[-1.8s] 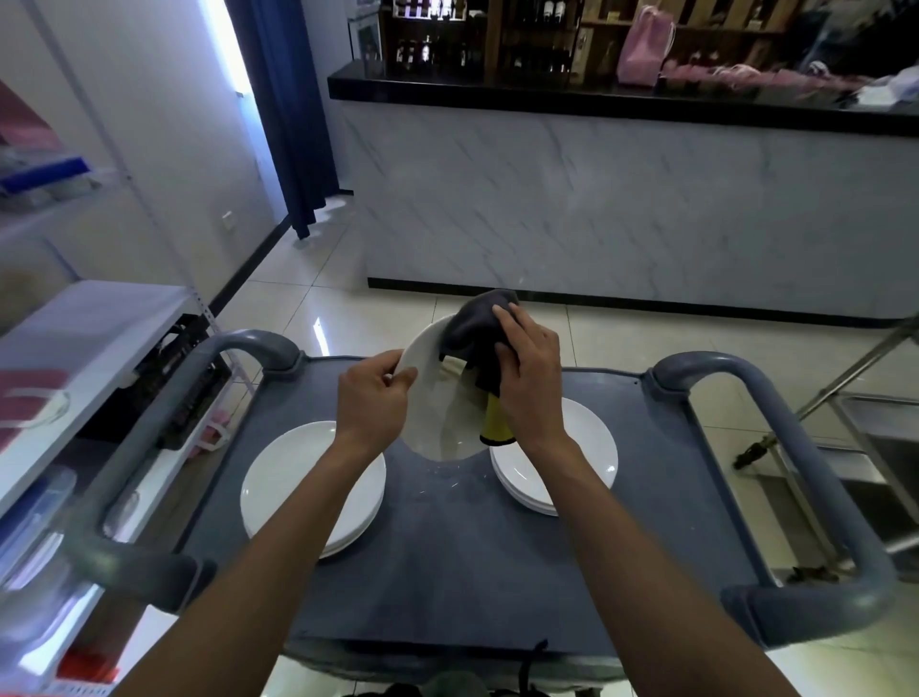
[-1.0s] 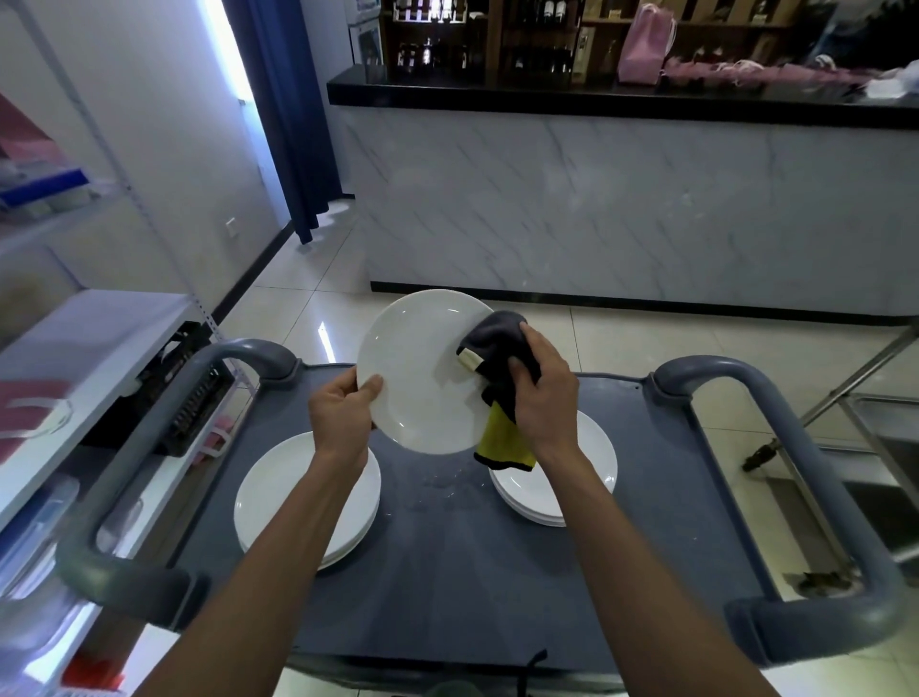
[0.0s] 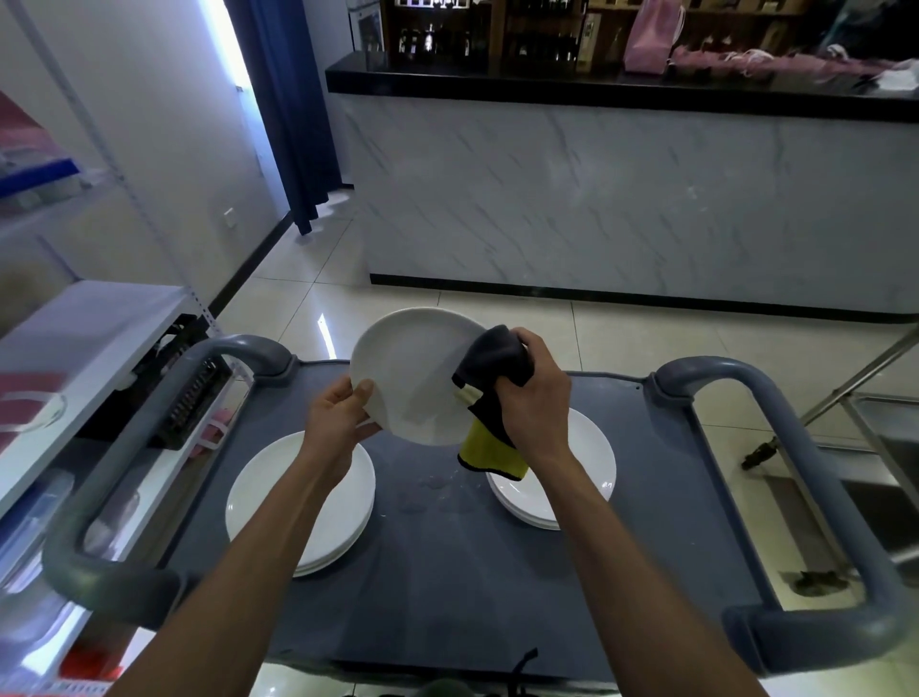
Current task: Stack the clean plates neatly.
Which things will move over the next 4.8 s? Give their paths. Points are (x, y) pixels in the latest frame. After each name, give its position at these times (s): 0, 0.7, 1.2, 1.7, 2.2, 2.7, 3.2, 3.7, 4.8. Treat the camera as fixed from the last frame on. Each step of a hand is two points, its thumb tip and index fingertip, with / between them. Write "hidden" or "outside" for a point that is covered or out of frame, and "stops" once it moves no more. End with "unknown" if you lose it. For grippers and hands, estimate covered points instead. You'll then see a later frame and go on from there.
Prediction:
black and yellow cloth: (491, 391) (487, 395) (494, 421) (479, 413) (454, 380) (450, 390) (469, 362) (484, 357) (425, 369)
white plate: (421, 377) (427, 393) (431, 393) (420, 385) (445, 389) (456, 396) (448, 396) (437, 344) (398, 402)
left hand: (368, 382)/(376, 372) (382, 378)/(409, 413) (378, 402)/(388, 400) (377, 388)/(371, 367) (409, 385)/(401, 361) (420, 386)/(416, 363) (417, 389)/(414, 363) (398, 350)/(387, 327) (378, 380)/(380, 355)
right hand: (507, 381)/(505, 335) (503, 392)/(493, 349) (510, 420)/(484, 380) (511, 406)/(477, 355) (471, 378)/(470, 342) (475, 390)/(464, 354) (492, 350)/(480, 320) (504, 349)/(505, 316) (452, 356)/(448, 324)

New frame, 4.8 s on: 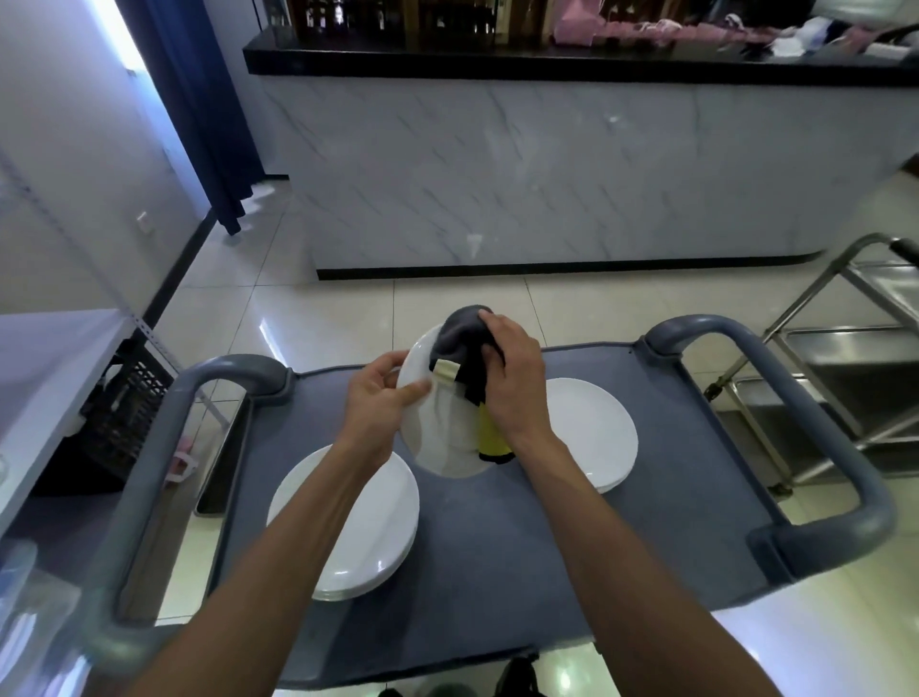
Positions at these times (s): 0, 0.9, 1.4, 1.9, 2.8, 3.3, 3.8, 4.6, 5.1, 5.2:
black and yellow cloth: (467, 365) (635, 417) (688, 435) (697, 437) (661, 456) (641, 456) (574, 437) (411, 461) (362, 482) (362, 483)
white plate: (451, 402) (565, 388) (581, 397) (584, 413) (579, 432) stops
left hand: (427, 383)/(422, 358) (540, 390)/(562, 370) (565, 417)/(598, 405) (568, 449)/(600, 443) (590, 493)/(597, 483) (590, 498)/(587, 475) (527, 475)/(515, 449) (328, 505)/(309, 479) (303, 520)/(269, 511) (307, 520)/(272, 509)
right hand: (493, 348)/(483, 317) (666, 405)/(665, 374) (719, 426)/(719, 397) (724, 428)/(724, 399) (686, 446)/(683, 419) (662, 446)/(657, 420) (598, 430)/(587, 401) (431, 444)/(411, 416) (383, 461)/(359, 435) (383, 463)/(360, 438)

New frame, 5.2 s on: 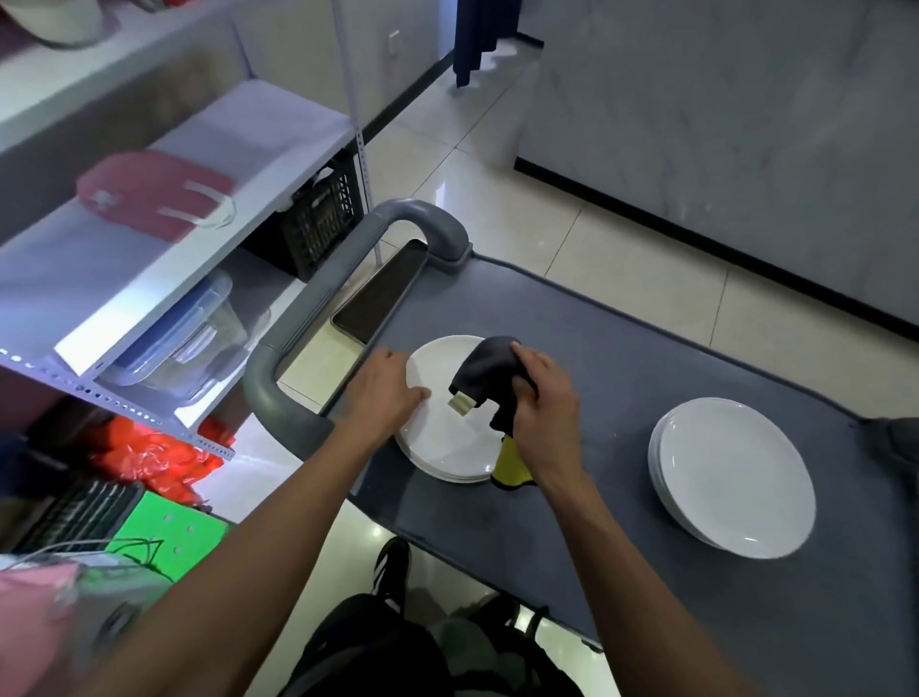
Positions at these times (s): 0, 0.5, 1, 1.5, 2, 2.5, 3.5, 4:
black and yellow cloth: (495, 391) (494, 401) (503, 406) (564, 370) (579, 361) (661, 350) (632, 304) (713, 311)
white plate: (455, 405) (457, 403) (464, 400) (547, 349) (617, 320) (637, 333) (648, 361) (671, 333)
left hand: (429, 390)/(405, 363) (432, 384)/(407, 359) (423, 373)/(425, 358) (495, 342)/(498, 323) (551, 323)/(560, 303) (579, 320)/(586, 301) (602, 335)/(613, 316) (615, 318)/(627, 295)
right hand: (525, 385)/(516, 349) (522, 395)/(513, 359) (533, 402)/(525, 366) (583, 371)/(593, 339) (599, 391)/(605, 347) (693, 380)/(697, 330) (660, 319)/(657, 276) (743, 317)/(751, 276)

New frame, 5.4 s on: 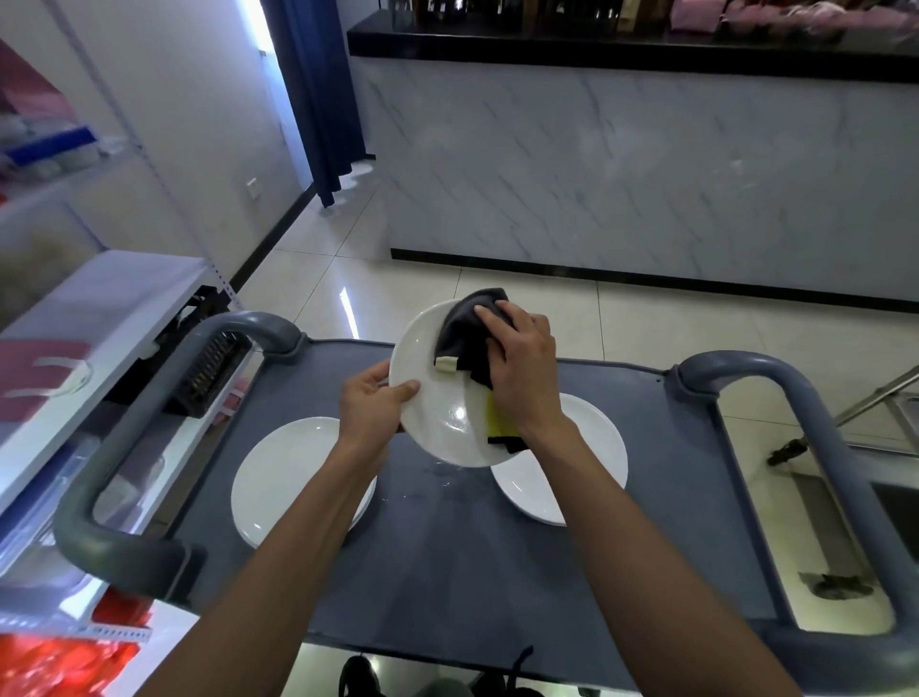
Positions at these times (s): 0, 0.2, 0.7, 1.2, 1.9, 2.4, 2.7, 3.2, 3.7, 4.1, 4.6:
black and yellow cloth: (474, 346) (498, 351) (453, 413) (493, 390) (458, 367) (491, 373) (478, 381) (471, 397) (467, 408) (472, 406) (469, 435)
white plate: (459, 384) (457, 368) (464, 357) (456, 369) (451, 408) (426, 382) (424, 382) (418, 386) (417, 395) (416, 387) (407, 378)
left hand: (415, 384)/(417, 361) (409, 379)/(407, 357) (415, 377)/(410, 355) (406, 383)/(404, 363) (413, 393)/(418, 376) (386, 365)/(391, 353) (389, 362)/(399, 350) (381, 364)/(397, 350) (395, 376)/(399, 361) (362, 374)/(402, 408) (379, 386)/(379, 372)
right hand: (496, 338)/(484, 309) (521, 345)/(513, 314) (476, 420)/(466, 383) (521, 391)/(509, 358) (484, 357)/(476, 318) (515, 367)/(510, 318) (503, 375)/(489, 323) (501, 385)/(474, 334) (486, 386)/(476, 355) (486, 382)/(485, 357) (502, 418)/(468, 376)

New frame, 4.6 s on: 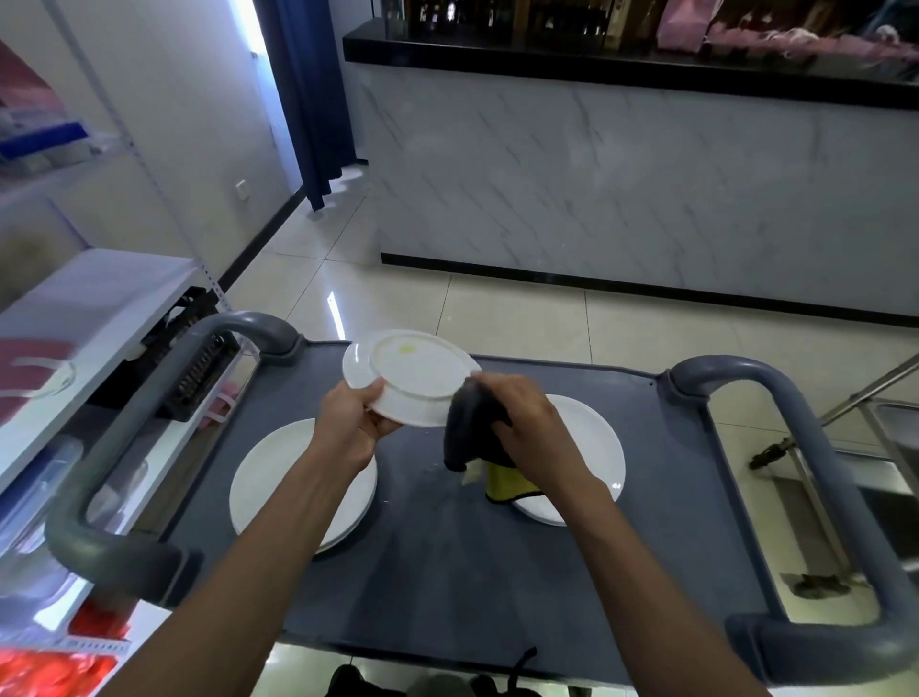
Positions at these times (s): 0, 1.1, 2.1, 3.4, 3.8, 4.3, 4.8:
black and yellow cloth: (475, 434) (462, 388) (469, 376) (504, 362) (471, 379) (442, 391) (459, 381)
white plate: (414, 378) (459, 372) (460, 360) (446, 343) (429, 317) (403, 320) (383, 352)
left hand: (385, 386)/(384, 372) (424, 386)/(429, 363) (426, 378)/(433, 357) (403, 366)/(408, 344) (396, 346)/(395, 321) (374, 347)/(375, 325) (343, 369)/(352, 347)
right hand: (507, 417)/(474, 377) (487, 371)/(477, 336) (490, 361)/(482, 326) (526, 330)/(520, 303) (497, 353)/(505, 323) (466, 369)/(472, 334) (484, 364)/(484, 329)

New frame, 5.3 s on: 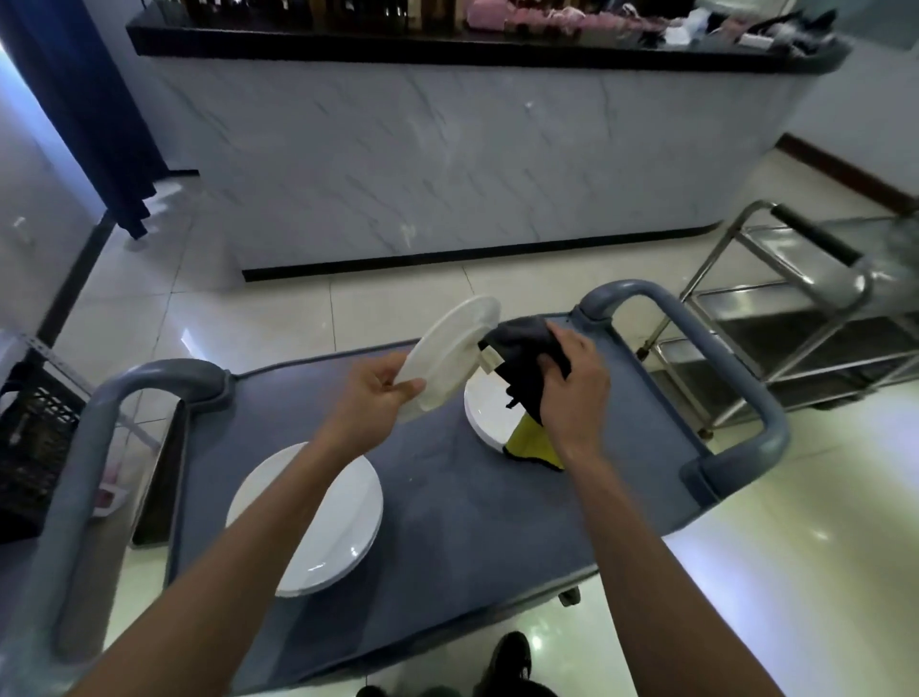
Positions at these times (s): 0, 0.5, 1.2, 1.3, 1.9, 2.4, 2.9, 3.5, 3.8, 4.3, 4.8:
black and yellow cloth: (524, 381) (626, 393) (636, 396) (633, 396) (612, 405) (597, 411) (561, 410) (420, 431) (355, 457) (322, 484) (320, 489)
white plate: (447, 359) (537, 366) (537, 373) (532, 377) (526, 394) stops
left hand: (422, 380)/(435, 359) (507, 387)/(520, 383) (506, 429)/(535, 407) (501, 441)/(529, 415) (497, 473)/(522, 436) (494, 469)/(524, 435) (506, 452)/(504, 431) (349, 487)/(345, 463) (270, 512)/(248, 489) (260, 527)/(232, 515) (259, 527)/(230, 521)
right hand: (546, 356)/(549, 325) (649, 375)/(653, 344) (655, 376)/(655, 348) (651, 376)/(649, 349) (629, 389)/(626, 364) (613, 398)/(608, 370) (579, 397)/(572, 367) (435, 411)/(420, 381) (368, 434)/(350, 404) (334, 460)/(316, 431) (335, 466)/(316, 437)

